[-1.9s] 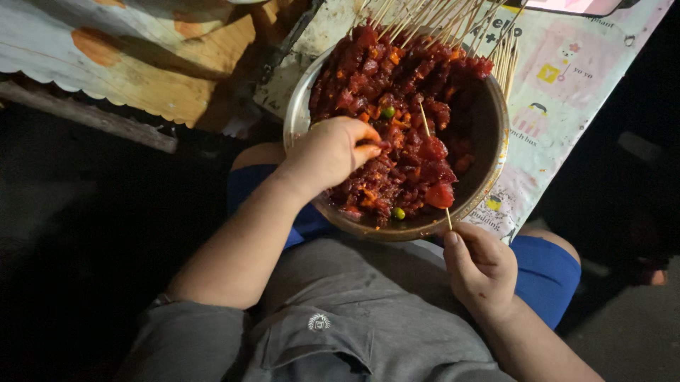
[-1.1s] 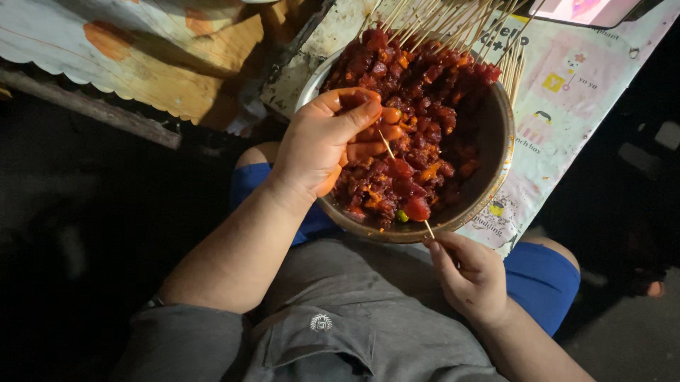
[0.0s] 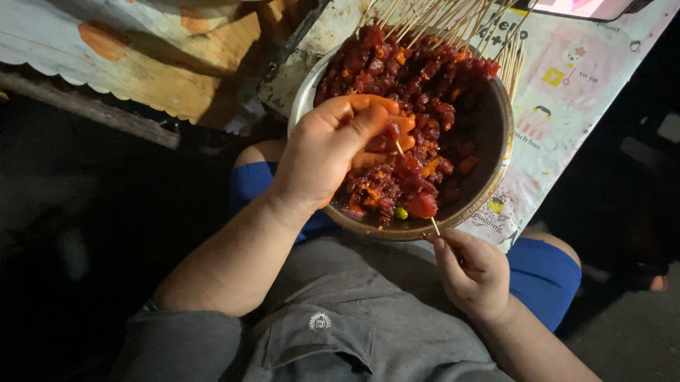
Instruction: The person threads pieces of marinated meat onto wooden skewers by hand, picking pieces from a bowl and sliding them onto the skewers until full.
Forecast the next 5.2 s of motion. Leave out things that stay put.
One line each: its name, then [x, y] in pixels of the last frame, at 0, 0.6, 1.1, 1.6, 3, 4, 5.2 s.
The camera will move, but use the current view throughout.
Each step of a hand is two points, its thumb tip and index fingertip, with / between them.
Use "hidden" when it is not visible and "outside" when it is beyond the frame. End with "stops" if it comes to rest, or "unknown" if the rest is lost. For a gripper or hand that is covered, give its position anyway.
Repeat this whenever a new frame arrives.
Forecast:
dark red piece of marinated meat: [390, 131] [395, 143] [402, 152] [407, 165] hidden hidden hidden
left hand: [374, 113]/[393, 110] [391, 124]/[406, 125] [394, 135]/[409, 133] [398, 139]/[410, 126] [361, 113]/[358, 103] [355, 153]/[357, 136] [352, 154]/[354, 139]
right hand: [438, 243]/[437, 232] [437, 243]/[435, 235] [440, 244]/[437, 236] [441, 246]/[438, 239] [475, 239]/[447, 235] [510, 140]/[518, 143] [508, 138]/[508, 147]

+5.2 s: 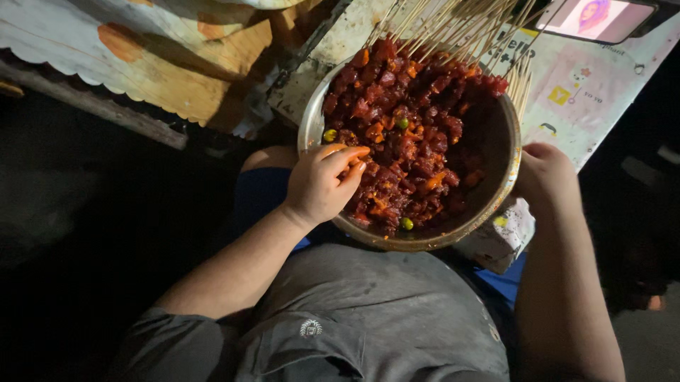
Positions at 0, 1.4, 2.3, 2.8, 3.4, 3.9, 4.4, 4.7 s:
bare wooden skewer: hidden [555, 214] [539, 202] [534, 204] [529, 203] [542, 206] [465, 239] [474, 224]
left hand: [362, 164]/[364, 150] [410, 212]/[453, 151] [383, 224]/[392, 169] [423, 175]/[413, 127] [418, 206]/[451, 182] [378, 171]/[393, 159] [370, 174]/[377, 166] [397, 175]/[401, 167]
right hand: [514, 153]/[514, 162] [529, 246]/[532, 238] [521, 241]/[522, 234] [520, 239]/[521, 232] [518, 238]/[519, 231] [523, 238]/[524, 225] [474, 265]/[460, 260] [479, 254]/[467, 252]

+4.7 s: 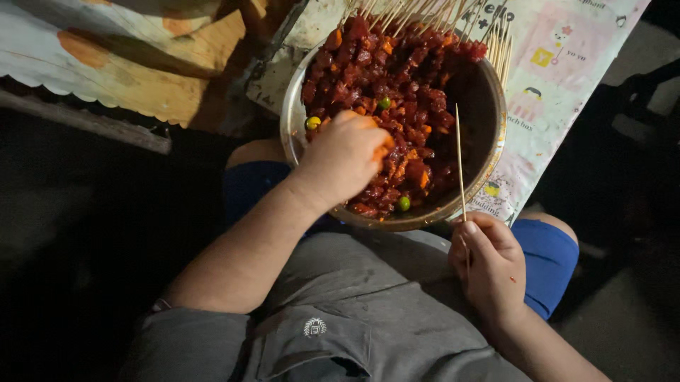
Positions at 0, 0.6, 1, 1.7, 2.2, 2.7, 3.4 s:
bare wooden skewer: [463, 196] [463, 196] [459, 192] [460, 198] [452, 196] [430, 197] [429, 199]
red chunk of marinated meat: hidden hidden hidden [374, 135] [369, 133] [387, 129] [390, 133]
left hand: [381, 155]/[385, 146] [402, 172]/[406, 168] [405, 185]/[410, 169] [387, 140]/[393, 132] [371, 134]/[383, 121] [381, 126]/[391, 121] [391, 121]/[401, 117]
right hand: [470, 226]/[458, 224] [471, 231]/[461, 229] [468, 228]/[457, 229] [469, 230]/[457, 229] [462, 232]/[450, 231] [446, 236]/[436, 229] [447, 241]/[436, 241]

